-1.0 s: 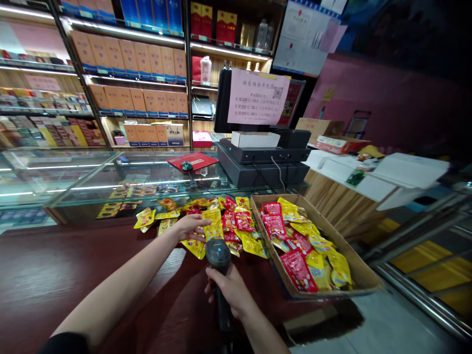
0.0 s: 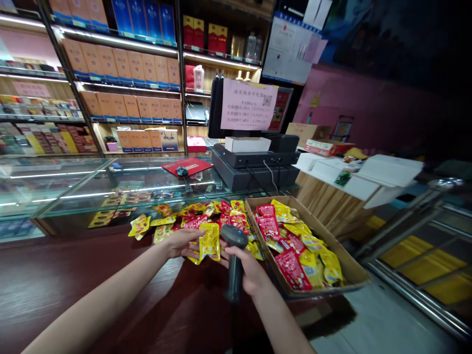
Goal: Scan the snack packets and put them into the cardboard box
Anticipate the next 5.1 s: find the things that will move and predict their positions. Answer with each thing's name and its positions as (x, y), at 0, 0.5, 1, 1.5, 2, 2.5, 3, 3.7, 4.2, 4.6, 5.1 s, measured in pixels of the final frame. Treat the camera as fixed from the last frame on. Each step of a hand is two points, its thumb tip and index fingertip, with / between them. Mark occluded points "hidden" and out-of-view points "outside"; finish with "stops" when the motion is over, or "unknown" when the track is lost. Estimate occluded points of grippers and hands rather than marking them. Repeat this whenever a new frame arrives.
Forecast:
black handheld barcode scanner: (235, 256) (263, 257) (372, 271) (337, 262) (237, 239) (219, 223) (222, 235) (217, 247) (227, 242) (236, 246) (301, 248)
yellow snack packet: (209, 242) (234, 241) (329, 249) hidden hidden hidden hidden hidden hidden hidden hidden
red snack packet: (227, 226) (227, 226) (227, 226) (227, 226) (227, 226) (206, 229) (206, 234) (204, 228) (208, 231) (214, 240) (264, 236)
right hand: (226, 249)/(225, 245) (253, 247)/(249, 245) (355, 257)/(346, 250) (324, 250)/(316, 242) (229, 234)/(227, 230) (208, 222)/(210, 221) (212, 233)/(212, 228) (204, 242)/(207, 248) (214, 238)/(216, 233) (226, 236)/(223, 233) (292, 238)/(287, 230)

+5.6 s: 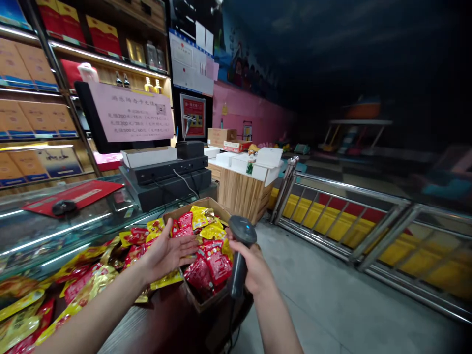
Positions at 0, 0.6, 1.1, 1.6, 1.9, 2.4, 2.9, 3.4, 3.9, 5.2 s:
black handheld barcode scanner: (241, 249) (134, 281) (126, 288) (96, 309) (92, 311) (74, 334) (104, 310) (132, 284) (226, 228) (88, 310)
gold foil snack packet: hidden (83, 286) (88, 294) (79, 294) (87, 291) (78, 295) (87, 307) (112, 284) (206, 227) (200, 236)
left hand: (174, 221)/(200, 237) (22, 274)/(88, 275) (65, 291)/(75, 296) (76, 278)/(85, 268) (76, 271)/(86, 267) (71, 277)/(82, 275) (72, 287)/(87, 287) (51, 265)/(95, 268) (165, 205)/(188, 211) outside/(30, 336)
right hand: (231, 242)/(231, 235) (116, 281)/(122, 269) (108, 287)/(115, 281) (73, 315)/(82, 300) (64, 326)/(76, 306) (42, 350)/outside (82, 310)/(88, 301) (119, 273)/(117, 272) (218, 219)/(216, 218) (64, 317)/(73, 308)

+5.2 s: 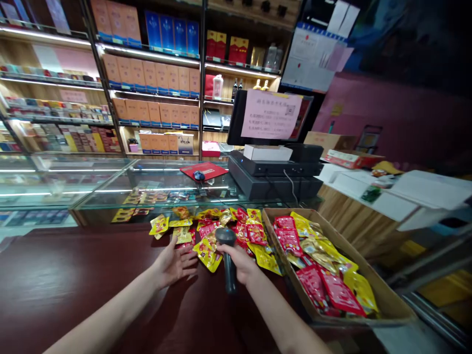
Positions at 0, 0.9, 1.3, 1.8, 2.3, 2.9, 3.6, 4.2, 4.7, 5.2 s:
black handheld barcode scanner: (227, 252) (235, 259) (230, 272) (229, 274) (233, 271) (276, 249) (421, 270) (276, 245) (208, 246) (212, 253)
yellow snack packet: (208, 256) (213, 242) (216, 228) (217, 230) (227, 232) (243, 235) (343, 253) stops
left hand: (181, 237)/(194, 245) (215, 241)/(215, 244) (217, 223)/(213, 227) (218, 226)/(213, 228) unknown
right hand: (217, 247)/(218, 244) (226, 252)/(225, 249) (221, 265)/(224, 269) (219, 270)/(221, 272) (223, 266)/(224, 268) (265, 238)/(265, 238) (402, 254)/(401, 254) (267, 235)/(262, 233) (202, 240)/(203, 242) (205, 245)/(204, 245)

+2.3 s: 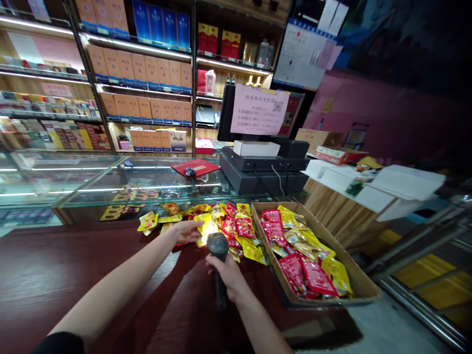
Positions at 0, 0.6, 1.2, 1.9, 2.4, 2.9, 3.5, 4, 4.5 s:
black handheld barcode scanner: (219, 262) (259, 239) (385, 253) (259, 236) (197, 240) (200, 246) (222, 251) (223, 252) (210, 266)
yellow snack packet: (216, 226) (231, 228) (324, 242) stops
red snack packet: hidden hidden hidden (181, 242) (181, 242) (183, 245) (200, 244) (199, 229) (201, 229)
right hand: (209, 257)/(210, 260) (249, 230)/(249, 230) (370, 239)/(369, 239) (251, 227)/(247, 225) (191, 234)/(191, 236) (193, 239)/(192, 239) (215, 244)/(214, 239) (212, 249)/(213, 247) (198, 263)/(203, 265)

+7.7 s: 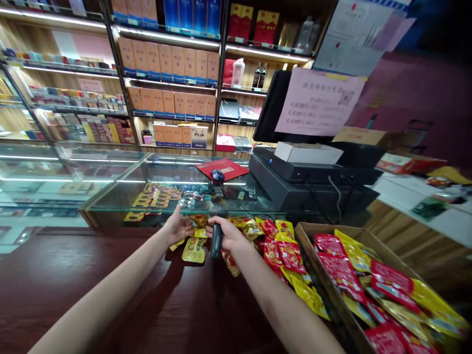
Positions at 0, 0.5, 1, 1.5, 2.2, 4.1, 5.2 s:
black handheld barcode scanner: (217, 228) (240, 254) (288, 326) (273, 348) (296, 331) (223, 267) (286, 327)
gold foil snack packet: hidden (209, 241) (240, 278) (239, 262) (244, 270) (377, 288) (377, 288)
pale yellow snack packet: (194, 251) (194, 251) (194, 251) (194, 251) (194, 251) (194, 251) (236, 265)
left hand: (181, 205)/(195, 216) (210, 244)/(202, 245) (244, 284)/(242, 272) (248, 270)/(242, 257) (256, 276)/(250, 264) (185, 229)/(193, 238) (243, 272)/(240, 264)
right hand: (209, 221)/(212, 223) (229, 249)/(229, 245) (272, 321)/(269, 306) (256, 341)/(258, 337) (277, 327)/(276, 305) (213, 256)/(216, 260) (271, 321)/(265, 313)

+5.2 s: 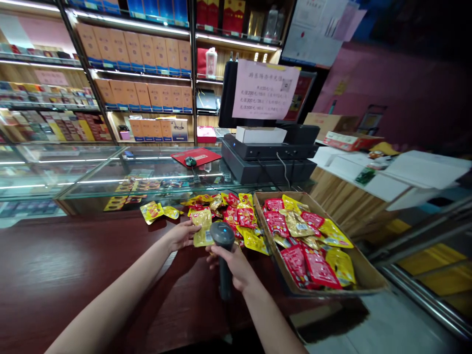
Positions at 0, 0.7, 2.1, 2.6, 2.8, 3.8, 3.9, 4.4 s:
black handheld barcode scanner: (223, 250) (219, 259) (355, 212) (329, 211) (274, 216) (174, 210) (179, 216) (228, 249)
pale yellow snack packet: (202, 227) (205, 220) (294, 202) (294, 215) (300, 210) stops
yellow snack packet: (151, 211) (151, 211) (151, 211) (151, 211) (151, 211) (167, 217) (168, 218) (208, 242)
left hand: (202, 227)/(202, 224) (205, 222)/(205, 218) (293, 171)/(306, 198) (270, 174)/(279, 197) (231, 180)/(242, 200) unknown
right hand: (211, 246)/(211, 246) (207, 256)/(211, 258) (338, 203)/(342, 205) (317, 201)/(319, 203) (263, 207)/(264, 209) (166, 211)/(167, 210) (171, 217)/(171, 215) (218, 249)/(216, 242)

